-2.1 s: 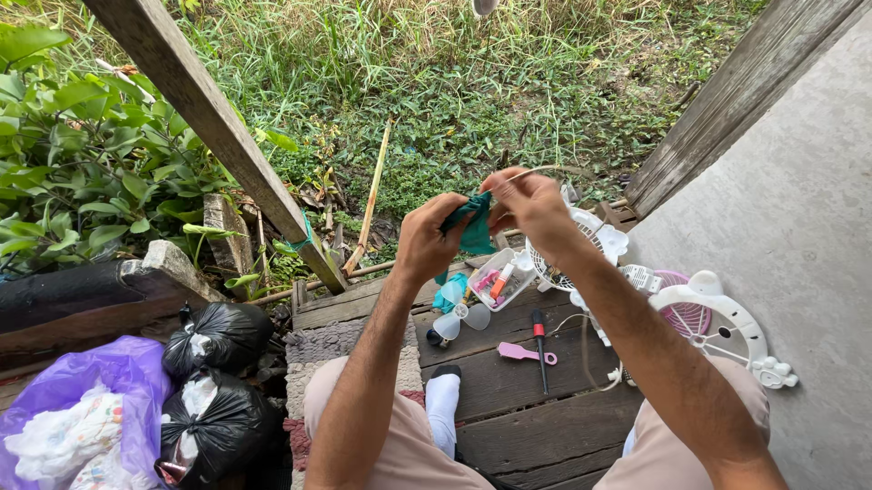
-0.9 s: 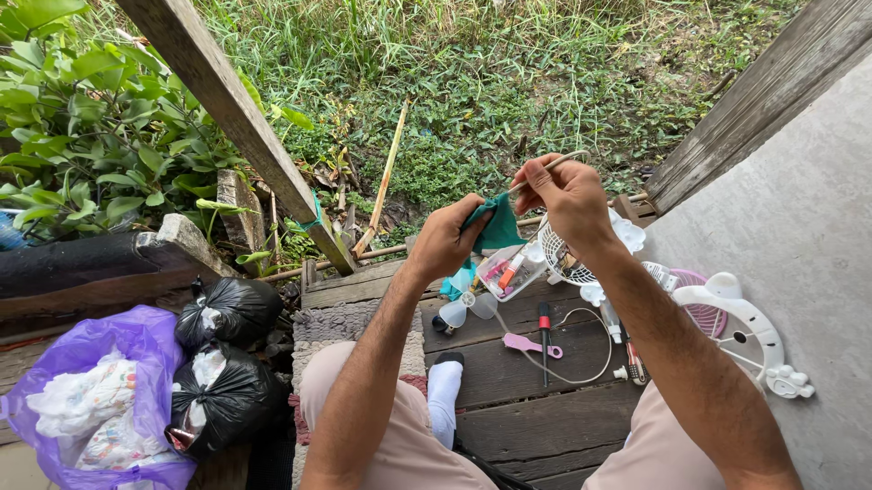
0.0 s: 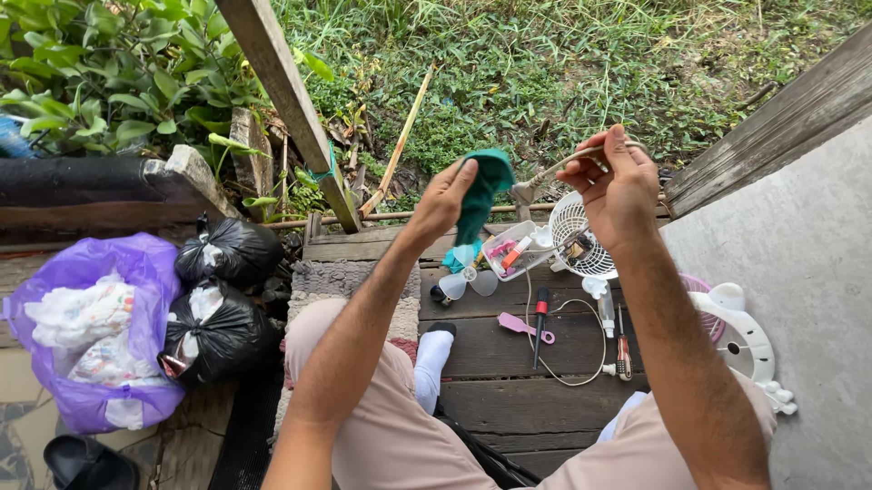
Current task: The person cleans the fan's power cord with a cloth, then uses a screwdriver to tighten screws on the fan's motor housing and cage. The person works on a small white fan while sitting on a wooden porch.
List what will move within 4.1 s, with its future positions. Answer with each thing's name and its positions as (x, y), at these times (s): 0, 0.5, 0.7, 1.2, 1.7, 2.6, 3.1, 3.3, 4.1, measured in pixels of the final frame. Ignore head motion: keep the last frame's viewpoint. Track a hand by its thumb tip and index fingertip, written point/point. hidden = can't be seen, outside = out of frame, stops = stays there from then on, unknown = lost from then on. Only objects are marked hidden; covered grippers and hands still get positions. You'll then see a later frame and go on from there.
teal cleaning cloth: (484, 188) (514, 210) (512, 204) (514, 223) (508, 209) (507, 209) (508, 198) (509, 198) (507, 205)
white power cord with plug: (565, 161) (550, 174) (554, 175) (561, 180) (564, 174) (581, 193) (570, 222) (571, 227) (573, 229)
left hand: (472, 166)/(488, 177) (526, 200)/(515, 205) (530, 200)/(516, 207) (514, 183)/(507, 216) (513, 189)/(528, 196) (494, 187)/(516, 204) (512, 196)/(520, 197) (511, 203)/(520, 199) (518, 207)/(522, 205)
right hand: (622, 129)/(598, 144) (592, 161)/(570, 169) (600, 161)/(578, 169) (618, 160)/(595, 170) (633, 157)/(608, 165) (537, 199)/(544, 188) (523, 211)/(531, 203) stops

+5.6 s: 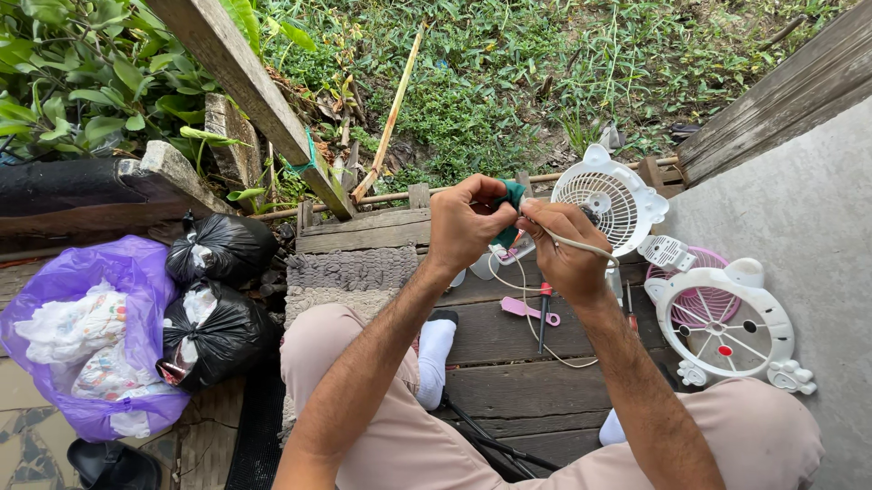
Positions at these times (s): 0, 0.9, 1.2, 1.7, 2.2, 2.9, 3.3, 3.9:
teal cleaning cloth: (508, 207) (524, 218) (502, 185) (531, 204) (528, 186) (529, 236) (540, 241) (538, 247)
white power cord with plug: (570, 242) (585, 237) (582, 240) (605, 222) (608, 204) (608, 199) (614, 196) (614, 196)
left hand: (510, 203)/(504, 191) (526, 198)/(518, 188) (537, 208)/(515, 214) (542, 189)/(534, 176) (529, 170)/(520, 148) (540, 225)/(544, 210) (545, 233)/(550, 214) (546, 225)/(552, 208)
right hand: (518, 222)/(526, 204) (535, 211)/(552, 197) (527, 215)/(538, 200) (557, 197)/(577, 188) (565, 192)/(580, 183) (562, 197)/(572, 186) (567, 201)/(572, 194) (562, 198)/(565, 199)

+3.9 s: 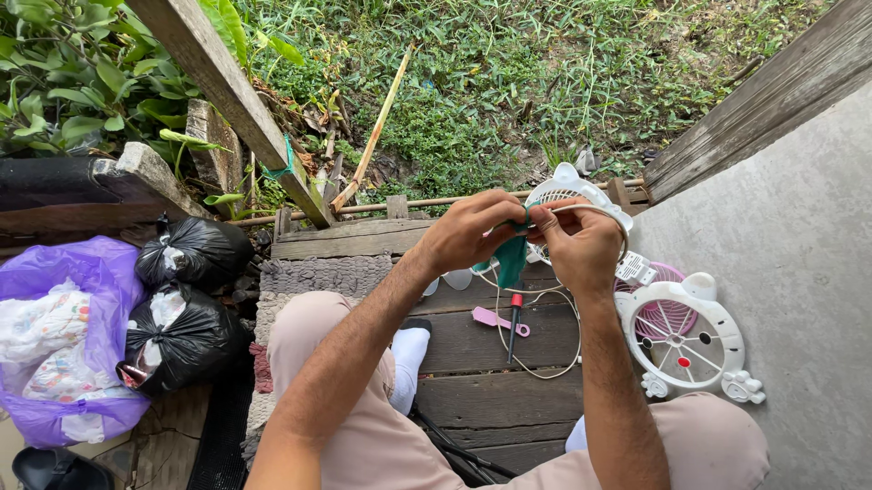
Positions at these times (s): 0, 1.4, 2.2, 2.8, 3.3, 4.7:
teal cleaning cloth: (511, 253) (521, 214) (516, 233) (497, 216) (495, 188) (459, 177)
white power cord with plug: (583, 207) (580, 207) (600, 202) (585, 206) (533, 198) (540, 211)
left hand: (520, 233)/(525, 216) (516, 221)/(521, 209) (518, 199)/(529, 177) (501, 175)/(503, 185) (497, 171)/(487, 162) (440, 132)/(453, 133)
right hand: (535, 207)/(538, 209) (536, 199)/(534, 207) (570, 187)/(560, 198) (550, 196)/(539, 207) (555, 192)/(535, 199) (544, 200)/(535, 214)

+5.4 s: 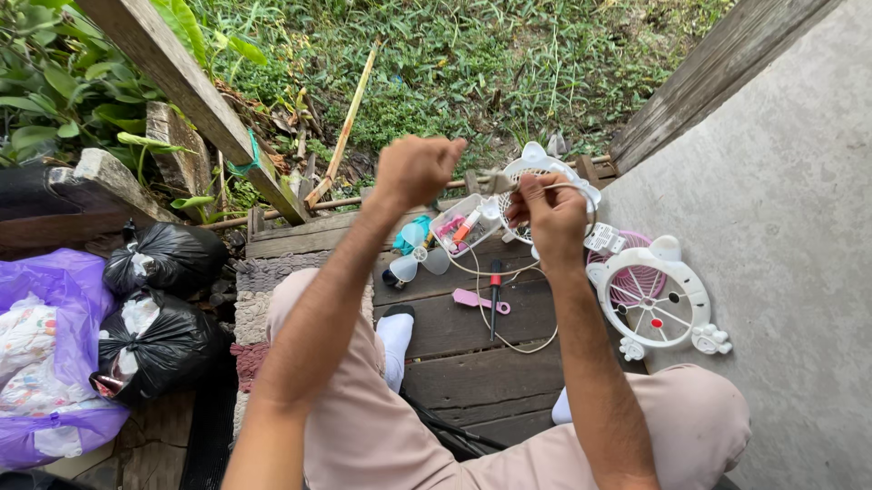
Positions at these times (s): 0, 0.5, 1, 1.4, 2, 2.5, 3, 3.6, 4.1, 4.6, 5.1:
teal cleaning cloth: (390, 192) (373, 212) (361, 243) (351, 255) (341, 276) stops
white power cord with plug: (559, 186) (504, 198) (413, 221) (411, 220) (401, 217) (439, 186) (493, 170) (536, 139) (577, 99) (509, 138) (476, 124)
left hand: (463, 143)/(439, 175) (386, 193)/(378, 191) (358, 246)/(352, 247) (357, 266)/(347, 259) (377, 238)/(377, 231) (415, 227)/(409, 216) (469, 199)/(452, 207) (464, 208)/(443, 200) (519, 124)/(509, 147) (390, 196)/(381, 199) (413, 192)/(402, 195)
right hand: (528, 176)/(523, 188) (478, 204)/(479, 201) (388, 238)/(389, 236) (375, 244)/(375, 243) (427, 191)/(419, 204) (488, 156)/(470, 169) (541, 135)/(514, 141) (672, 68)/(630, 76) (660, 57)/(617, 72) (691, 37)/(648, 39) (531, 69)/(517, 52)

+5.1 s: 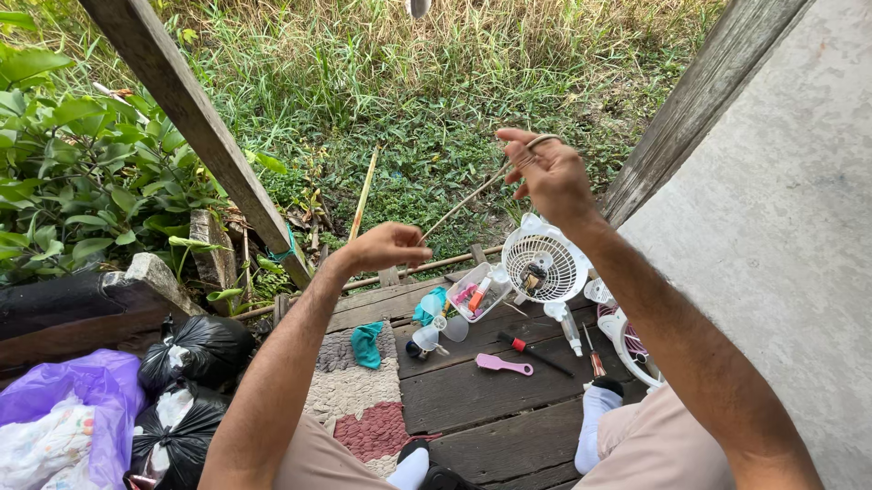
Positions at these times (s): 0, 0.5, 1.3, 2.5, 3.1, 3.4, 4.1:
white power cord with plug: (477, 192) (461, 180) (454, 236) (458, 269) (492, 327) (490, 307) (482, 286)
left hand: (430, 254)/(419, 259) (411, 204)/(398, 225) (325, 286)/(309, 286) (398, 330)/(380, 346) (436, 318)/(433, 307) (469, 248)/(481, 241) (482, 266)/(486, 266)
right hand: (514, 146)/(502, 136) (507, 152)/(502, 134) (506, 153)/(493, 149) (522, 181)/(510, 182) (506, 243)/(493, 243) (486, 264)/(475, 263) (510, 244)/(502, 242)

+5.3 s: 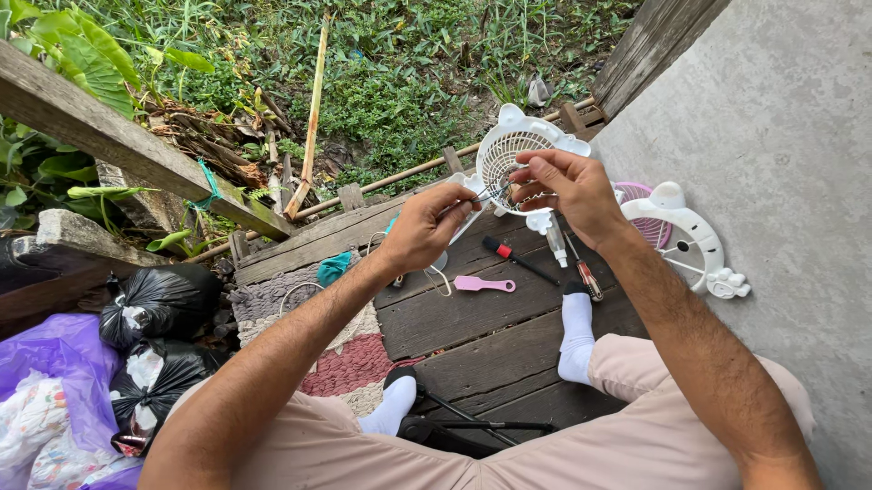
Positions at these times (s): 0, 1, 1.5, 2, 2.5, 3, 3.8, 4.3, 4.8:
white power cord with plug: (466, 222) (481, 209) (486, 208) (487, 201) (487, 203) (489, 205) (485, 199) (466, 220) (445, 281)
left hand: (468, 209)/(475, 202) (474, 215)/(482, 213) (476, 216)/(486, 213) (477, 211)/(485, 210) (476, 213)/(486, 210) (477, 216)/(484, 216) (473, 206)/(485, 211) (477, 183)/(487, 193) (463, 214)/(463, 221)
right hand: (536, 163)/(518, 161) (534, 185)/(522, 179) (528, 195)/(526, 189) (549, 171)/(533, 171) (532, 184)/(526, 175) (536, 190)/(535, 189) (529, 192)/(529, 186) (524, 187)/(523, 175) (512, 226)/(517, 212)

